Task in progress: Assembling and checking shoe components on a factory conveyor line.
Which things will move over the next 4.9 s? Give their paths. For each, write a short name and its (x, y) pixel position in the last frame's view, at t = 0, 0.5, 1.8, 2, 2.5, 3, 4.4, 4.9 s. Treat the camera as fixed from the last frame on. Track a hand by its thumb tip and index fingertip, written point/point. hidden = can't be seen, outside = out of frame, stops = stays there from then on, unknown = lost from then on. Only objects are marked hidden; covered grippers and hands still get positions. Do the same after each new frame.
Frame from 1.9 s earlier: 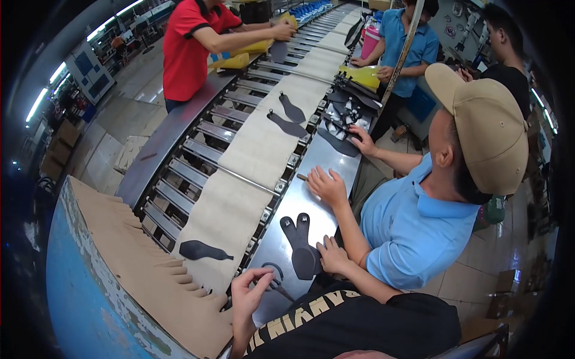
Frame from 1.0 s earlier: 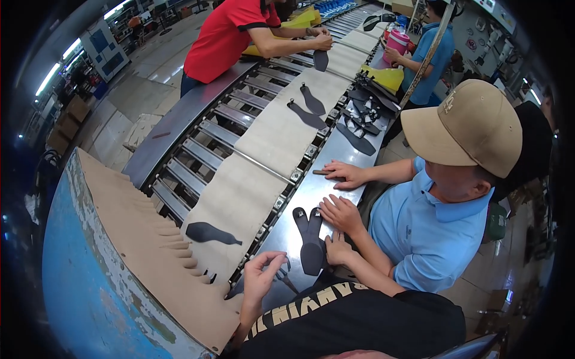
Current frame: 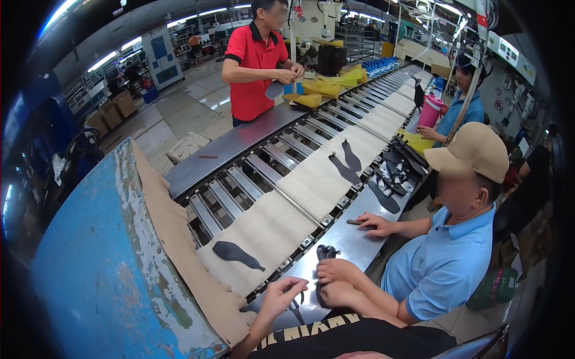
left hand: (303, 284)/(305, 282) (303, 294)/(308, 293) (295, 303)/(300, 303) (295, 306)/(300, 305) outside outside/(155, 339) outside/(140, 349) (132, 357)/(134, 346)
right hand: (330, 283)/(317, 277) (293, 139)/(289, 123) (408, 309)/(390, 342) (399, 274)/(384, 314) (320, 295)/(319, 281) (322, 295)/(323, 285) unknown

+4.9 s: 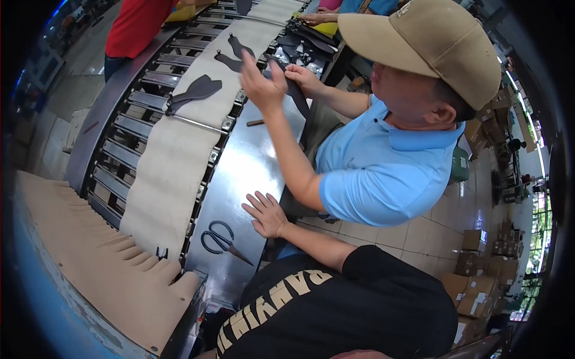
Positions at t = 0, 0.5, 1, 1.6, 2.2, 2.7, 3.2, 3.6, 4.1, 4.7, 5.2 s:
dark gray high-heel shoe sole: (240, 48) (240, 48) (240, 48) (240, 48) (240, 48) (240, 48) (240, 48) (240, 48) (235, 54) (272, 32) (295, 40)
left hand: outside outside (506, 284)/(508, 252) (461, 197)/(461, 183) (415, 108)/(411, 114) (387, 97)/(379, 98) (370, 78)/(364, 80) (351, 82)/(348, 80) (343, 81)/(338, 82) (268, 42)/(258, 49) (279, 42)/(267, 46)
right hand: (256, 222)/(246, 205) (263, 227)/(253, 214) (397, 251)/(395, 245) (425, 241)/(424, 241) (421, 162)/(419, 164) (365, 91)/(361, 92) (310, 33)/(306, 31) (288, 23)/(285, 23) (235, 52)/(243, 54) (271, 32)/(268, 31) (296, 40)/(291, 40)

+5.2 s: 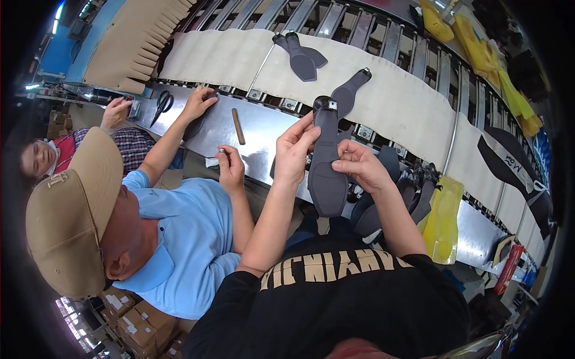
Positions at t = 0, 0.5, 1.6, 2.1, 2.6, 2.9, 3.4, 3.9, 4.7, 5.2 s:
dark gray high-heel shoe sole: (327, 158) (326, 153) (331, 161) (302, 160) (291, 165) (306, 178) (298, 175) (279, 165) (297, 115) (297, 120)
dark gray high-heel shoe sole: (348, 92) (348, 92) (348, 92) (348, 92) (348, 92) (348, 92) (348, 92) (347, 95) (332, 127) (327, 134)
left hand: (317, 129)/(315, 114) (307, 125)/(318, 121) (308, 132)/(317, 130) (289, 146)/(293, 145) (267, 148)/(273, 150) (280, 153)/(295, 152) (286, 149)/(302, 143) (262, 148)/(277, 128) (306, 96)/(313, 93) (306, 106)/(315, 104)
right hand: (335, 165)/(341, 157) (335, 160)/(334, 148) (337, 135)/(333, 137) (341, 111)/(329, 127) (320, 135)/(313, 145) (335, 146)/(327, 156) (328, 156)/(321, 164) (346, 97)/(370, 93) (335, 139)/(332, 117) (330, 152)/(327, 132)

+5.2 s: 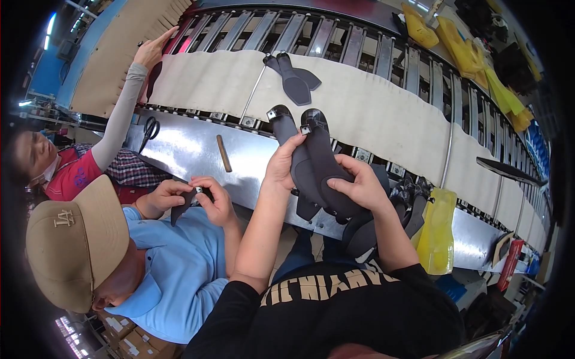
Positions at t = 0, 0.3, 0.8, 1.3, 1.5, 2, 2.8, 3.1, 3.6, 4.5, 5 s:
dark gray high-heel shoe sole: (327, 165) (330, 168) (324, 163) (321, 171) (324, 177) (319, 180) (324, 157) (324, 154) (322, 155) stops
left hand: (304, 136)/(313, 133) (304, 137)/(308, 135) (310, 140)/(309, 138) (305, 136)/(302, 139) (312, 135)/(310, 139) (306, 135)/(305, 140) (309, 134)/(312, 130) (307, 133)/(308, 130) (310, 132)/(316, 129) (272, 123)/(263, 107) (284, 125)/(283, 111)
right hand: (331, 183)/(326, 163) (327, 144)/(326, 132) (328, 136)/(323, 133) (318, 133)/(322, 114) (319, 134)/(319, 120) (319, 136)/(317, 120) (339, 113)/(334, 106) (330, 122)/(326, 129) (332, 117)/(326, 131) (328, 169)/(322, 156) (324, 166)/(318, 153)

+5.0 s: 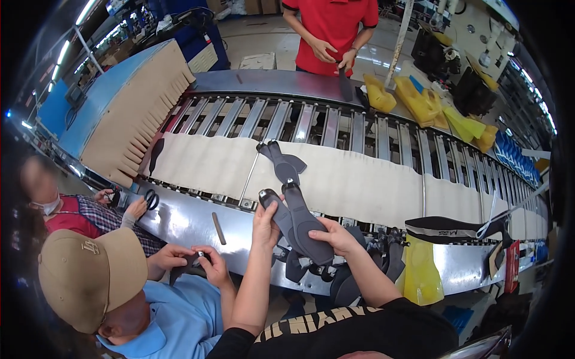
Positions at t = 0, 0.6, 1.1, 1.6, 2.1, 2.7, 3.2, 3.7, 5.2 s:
dark gray high-heel shoe sole: (286, 224) (268, 213) (283, 224) (312, 245) (346, 243) (342, 251) (336, 232) (318, 228) (342, 223)
dark gray high-heel shoe sole: (305, 224) (290, 216) (295, 225) (321, 249) (351, 246) (347, 254) (340, 236) (322, 233) (349, 227)
dark gray high-heel shoe sole: hidden hidden (391, 263) (386, 263) (362, 261) (351, 266) (346, 245) (327, 242) (360, 243)
dark gray high-heel shoe sole: hidden hidden hidden hidden (397, 259) (390, 265) (395, 255) (361, 264) (370, 257)
left hand: (276, 202)/(274, 191) (277, 205)/(281, 197) (280, 212)/(290, 201) (312, 232)/(323, 224) (359, 250)/(358, 240) (361, 262)/(361, 255) (355, 236)/(358, 233) (332, 226)/(338, 227) (361, 233)/(357, 228)
right hand: (311, 232)/(305, 223) (325, 219)/(323, 209) (394, 256)/(402, 249) (379, 268)/(392, 259) (374, 257)/(374, 251) (390, 257)/(398, 254) (396, 248)/(402, 242) (378, 261)/(379, 257) (380, 248)/(378, 248)

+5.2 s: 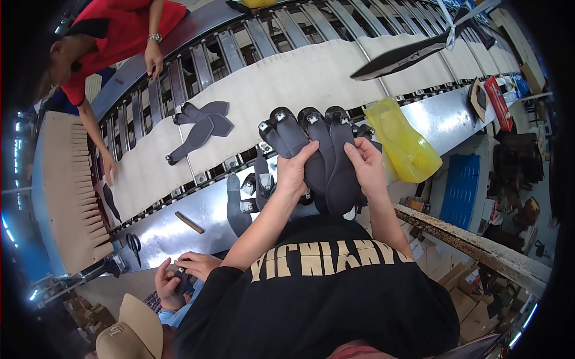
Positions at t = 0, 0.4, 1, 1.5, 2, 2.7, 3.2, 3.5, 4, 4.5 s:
dark gray high-heel shoe sole: (289, 144) (285, 152) (282, 150) (268, 150) (269, 148) (260, 144) (253, 144) (247, 148) (241, 145) (248, 144)
dark gray high-heel shoe sole: (299, 144) (298, 152) (296, 152) (283, 151) (283, 150) (276, 142) (269, 140) (263, 143) (261, 150) (269, 143)
dark gray high-heel shoe sole: (322, 153) (320, 157) (323, 168) (312, 166) (312, 166) (307, 169) (299, 169) (292, 173) (287, 171) (283, 160)
dark gray high-heel shoe sole: (341, 162) (340, 165) (367, 165) (370, 161) stops
left hand: (315, 143)/(309, 139) (309, 144)/(305, 141) (307, 146)/(303, 144) (290, 143)/(292, 143) (289, 142)/(294, 142) (288, 140)/(287, 138) (284, 139)/(282, 136) (276, 143)/(277, 141) (247, 143)/(268, 140) (259, 145)/(266, 142)
right hand: (347, 145)/(345, 146) (346, 141)/(345, 145) (379, 138)/(380, 136) (390, 142)/(394, 137) (353, 134)/(362, 127) (305, 135)/(302, 124) (298, 136)/(294, 127) (289, 142)/(286, 132) (289, 136)/(284, 133) (298, 132)/(293, 125)

